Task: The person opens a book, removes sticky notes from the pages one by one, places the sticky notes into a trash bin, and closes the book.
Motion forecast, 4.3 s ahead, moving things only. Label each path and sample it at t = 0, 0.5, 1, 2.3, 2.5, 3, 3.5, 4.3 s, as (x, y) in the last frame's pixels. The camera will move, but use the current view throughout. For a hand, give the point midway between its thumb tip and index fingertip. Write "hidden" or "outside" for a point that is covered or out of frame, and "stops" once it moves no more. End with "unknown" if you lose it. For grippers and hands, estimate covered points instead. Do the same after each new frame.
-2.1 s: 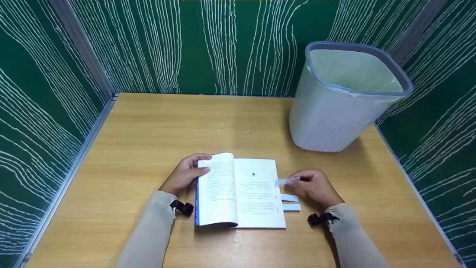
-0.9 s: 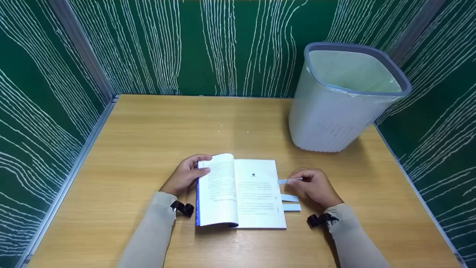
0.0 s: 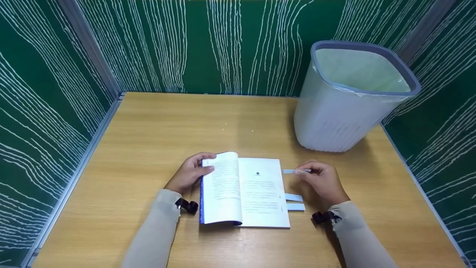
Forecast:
light blue sticky note strip: (295, 171) (305, 158) (311, 141) (324, 114) (325, 113) (333, 97) (335, 83) (346, 60)
right hand: (306, 170) (315, 157) (319, 142) (335, 116) (336, 114) (345, 99) (352, 80) (360, 58)

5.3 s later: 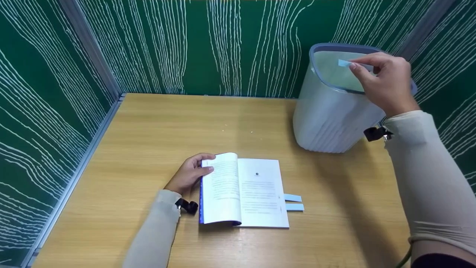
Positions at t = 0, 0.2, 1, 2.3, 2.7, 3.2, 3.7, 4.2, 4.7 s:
right hand: (360, 62) (361, 62) (358, 63) (304, 148) (297, 172) (292, 191) (295, 190) (290, 184) (255, 197)

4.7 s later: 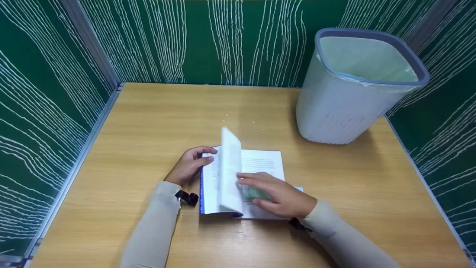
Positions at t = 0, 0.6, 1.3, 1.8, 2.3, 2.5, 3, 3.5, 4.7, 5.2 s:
light green square sticky note: (256, 194) (256, 194) (256, 194) (258, 186) (258, 180) (258, 180) (261, 173) (265, 171) (274, 152) (279, 143)
right hand: (257, 189) (246, 198) (258, 189) (262, 184) (269, 178) (269, 176) (274, 169) (282, 171) (290, 154) (291, 144)

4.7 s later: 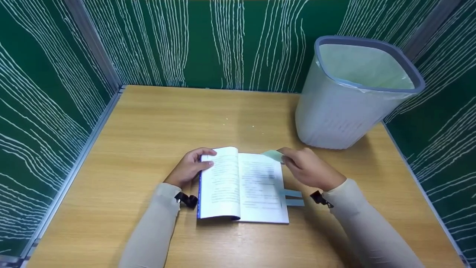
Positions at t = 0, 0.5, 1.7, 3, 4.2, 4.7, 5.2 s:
light green square sticky note: (274, 156) (279, 146) (295, 130) (305, 110) (315, 93) (323, 79) (336, 69)
right hand: (289, 157) (291, 148) (304, 131) (316, 110) (325, 92) (336, 79) (350, 68)

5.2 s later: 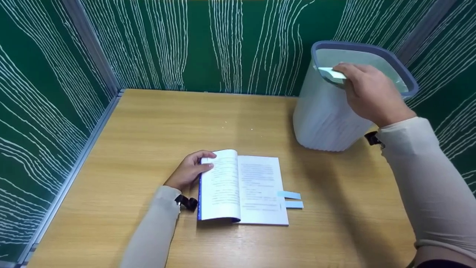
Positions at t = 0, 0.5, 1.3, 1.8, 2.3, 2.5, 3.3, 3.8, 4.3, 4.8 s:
light green square sticky note: (332, 73) (340, 70) (342, 71) (343, 72) hidden hidden hidden hidden hidden hidden
right hand: (346, 72) (354, 69) (358, 69) (360, 69) (363, 69) (362, 71) (359, 80) (368, 87) (340, 141) (320, 164)

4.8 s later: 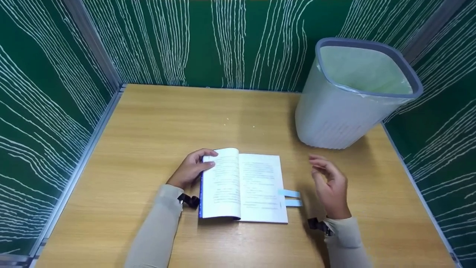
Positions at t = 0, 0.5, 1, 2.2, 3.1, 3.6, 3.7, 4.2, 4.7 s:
light blue sticky note strip: (289, 194) (289, 194) (289, 193) (290, 193) (292, 188) (296, 182) (295, 181) (300, 176) (308, 165)
right hand: (321, 164) (300, 178) (293, 189) (295, 191) (299, 185) (302, 179) (302, 179) (311, 175) (320, 165)

